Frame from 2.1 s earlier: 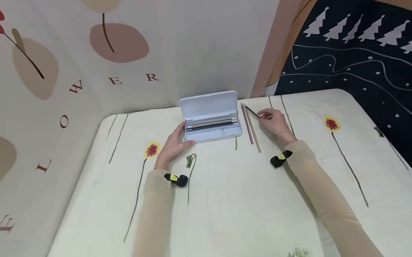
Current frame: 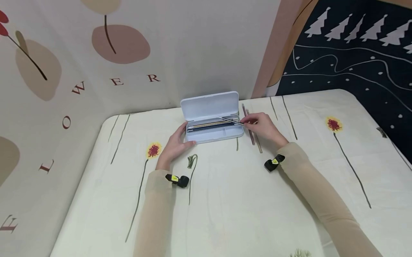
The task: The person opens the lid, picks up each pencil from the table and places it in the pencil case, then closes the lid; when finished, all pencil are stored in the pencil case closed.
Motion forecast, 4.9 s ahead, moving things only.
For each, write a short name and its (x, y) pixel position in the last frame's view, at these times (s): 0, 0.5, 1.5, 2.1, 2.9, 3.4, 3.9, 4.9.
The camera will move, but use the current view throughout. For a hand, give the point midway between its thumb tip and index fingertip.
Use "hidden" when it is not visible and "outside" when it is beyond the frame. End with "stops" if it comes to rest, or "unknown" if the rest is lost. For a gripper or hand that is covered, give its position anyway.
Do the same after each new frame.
dark green pencil: (236, 122) (222, 123) (215, 124) (211, 125) (212, 125) hidden hidden hidden
right hand: (238, 123) (226, 123) (217, 122) (209, 124) (223, 119) (235, 119) (250, 124) (251, 126)

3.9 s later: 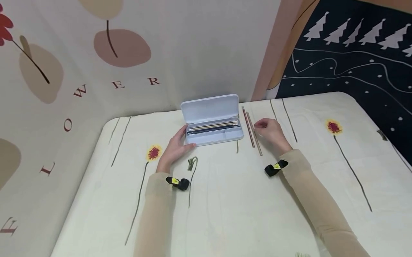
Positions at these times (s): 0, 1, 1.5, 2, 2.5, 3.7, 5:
yellow pencil: (255, 133) (251, 127) (253, 123) (253, 123) (247, 122) (234, 121) (213, 126)
right hand: (250, 127) (251, 128) (252, 126) (254, 126) (249, 125) (235, 124) (213, 125)

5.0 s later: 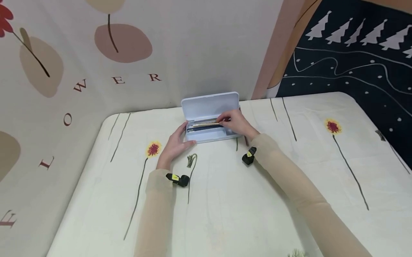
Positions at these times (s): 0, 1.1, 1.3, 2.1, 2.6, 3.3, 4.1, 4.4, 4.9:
red pencil: (246, 140) (246, 140) (246, 140) (246, 140) (249, 125) (252, 121) (254, 115) (256, 110) (245, 104)
right hand: (213, 122) (218, 117) (225, 113) (241, 119) (240, 121) (244, 120) (251, 115) (254, 111) (247, 107)

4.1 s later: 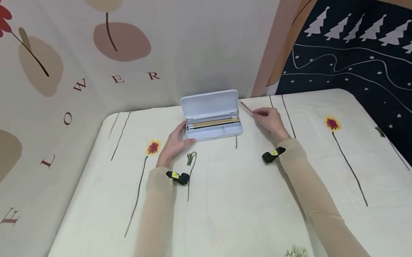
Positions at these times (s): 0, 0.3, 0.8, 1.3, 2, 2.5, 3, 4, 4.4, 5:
red pencil: (252, 112) (254, 107) (243, 102) (234, 116) (214, 121) (211, 122) (213, 119) (213, 119) (213, 119) hidden
right hand: (250, 113) (253, 109) (246, 104) (234, 116) (218, 120) (209, 121) (217, 111) (230, 114) (236, 113) (238, 111)

